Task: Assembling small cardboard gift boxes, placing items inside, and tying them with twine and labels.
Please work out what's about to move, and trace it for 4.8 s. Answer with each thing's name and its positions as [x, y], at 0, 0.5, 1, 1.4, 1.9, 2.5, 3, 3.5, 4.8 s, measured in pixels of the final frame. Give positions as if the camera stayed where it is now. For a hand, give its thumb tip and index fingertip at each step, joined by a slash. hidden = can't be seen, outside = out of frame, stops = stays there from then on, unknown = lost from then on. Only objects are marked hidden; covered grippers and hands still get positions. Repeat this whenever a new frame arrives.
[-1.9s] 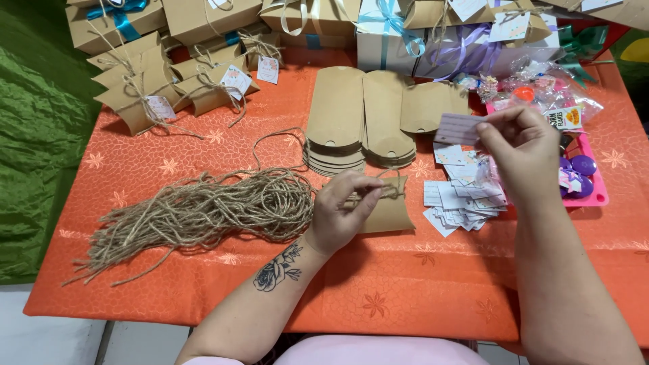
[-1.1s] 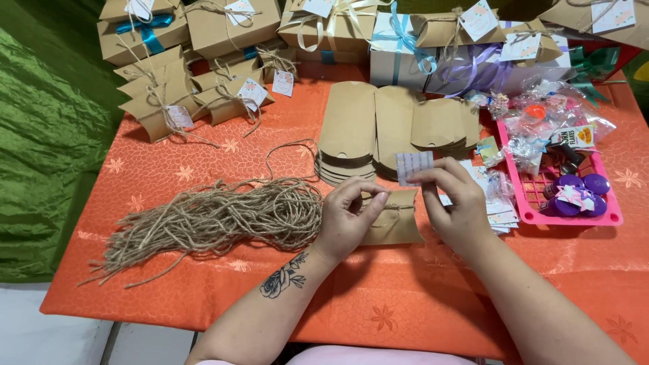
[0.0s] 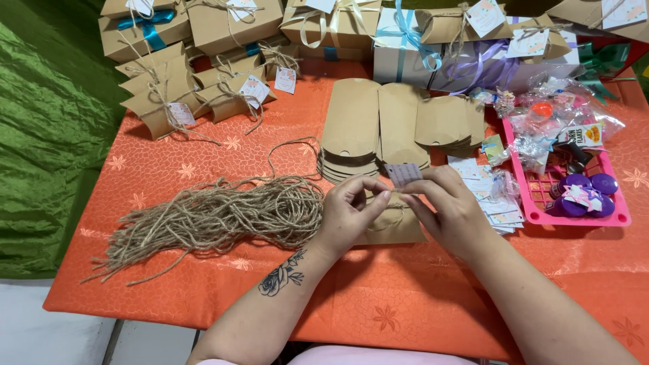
small white printed gift tag: [404, 174] [397, 202] [396, 210] [395, 214] [405, 211] [406, 221] stops
piece of jute twine: [393, 207] [383, 206] [387, 197] [395, 197] [408, 191] [423, 197] [376, 208] stops
left hand: [386, 195]/[388, 189] [384, 190]/[385, 186] [389, 194]/[390, 190] [397, 199]/[384, 191] [389, 204]/[384, 207] [393, 213]/[387, 216] [348, 201]/[342, 196] [348, 200]/[354, 200] [352, 203]/[351, 204]
right hand: [405, 192]/[403, 190] [404, 203]/[398, 204] [408, 205]/[396, 200] [404, 199]/[401, 189] [477, 171]/[486, 170] [592, 135]/[603, 129] [474, 156]/[462, 154] [436, 203]/[424, 204] [415, 212]/[421, 198]

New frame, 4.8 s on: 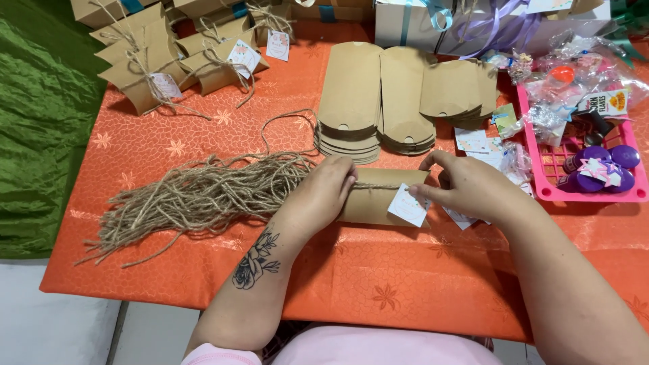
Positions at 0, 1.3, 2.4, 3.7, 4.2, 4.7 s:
left hand: [351, 181]/[349, 181] [382, 205]/[373, 176] [382, 183]/[378, 179] [384, 188]/[382, 185] [382, 191]/[387, 185] [376, 180]/[379, 174]
right hand: [418, 190]/[424, 174] [407, 167]/[393, 168] [401, 175]/[395, 192] [401, 188]/[399, 177] [396, 189]/[400, 185] [402, 193]/[416, 199]

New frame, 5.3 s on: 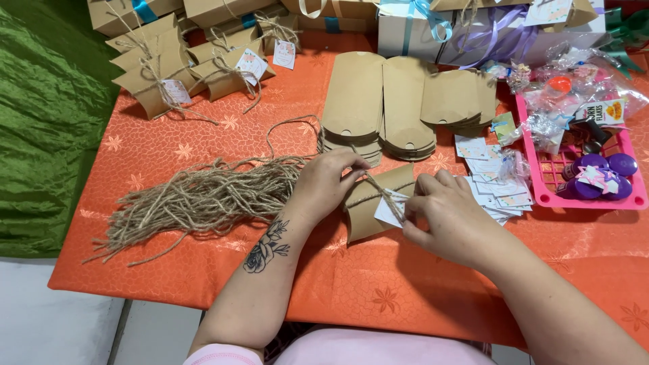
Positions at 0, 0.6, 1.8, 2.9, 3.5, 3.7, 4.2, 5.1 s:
kraft cardboard pillow box: [375, 206] [373, 206] [393, 155] [385, 124] [373, 132] [371, 136] [378, 130] [395, 132]
small white printed gift tag: [390, 208] [390, 208] [420, 185] [427, 137] [393, 152] [384, 158] [398, 149] [416, 158]
piece of jute twine: [383, 193] [382, 198] [400, 163] [392, 124] [373, 134] [367, 138] [380, 134] [401, 135]
left hand: [364, 173]/[366, 170] [357, 175]/[356, 155] [361, 156]/[348, 120] [362, 148]/[342, 118] [394, 173]/[314, 106] [384, 168]/[312, 106] [359, 155]/[323, 112] [352, 145]/[334, 108]
right hand: [407, 226]/[422, 229] [409, 219]/[419, 220] [432, 157]/[428, 137] [435, 148]/[439, 149] [415, 161]/[421, 160] [409, 167]/[415, 163] [422, 158]/[431, 145] [442, 146]/[457, 110]

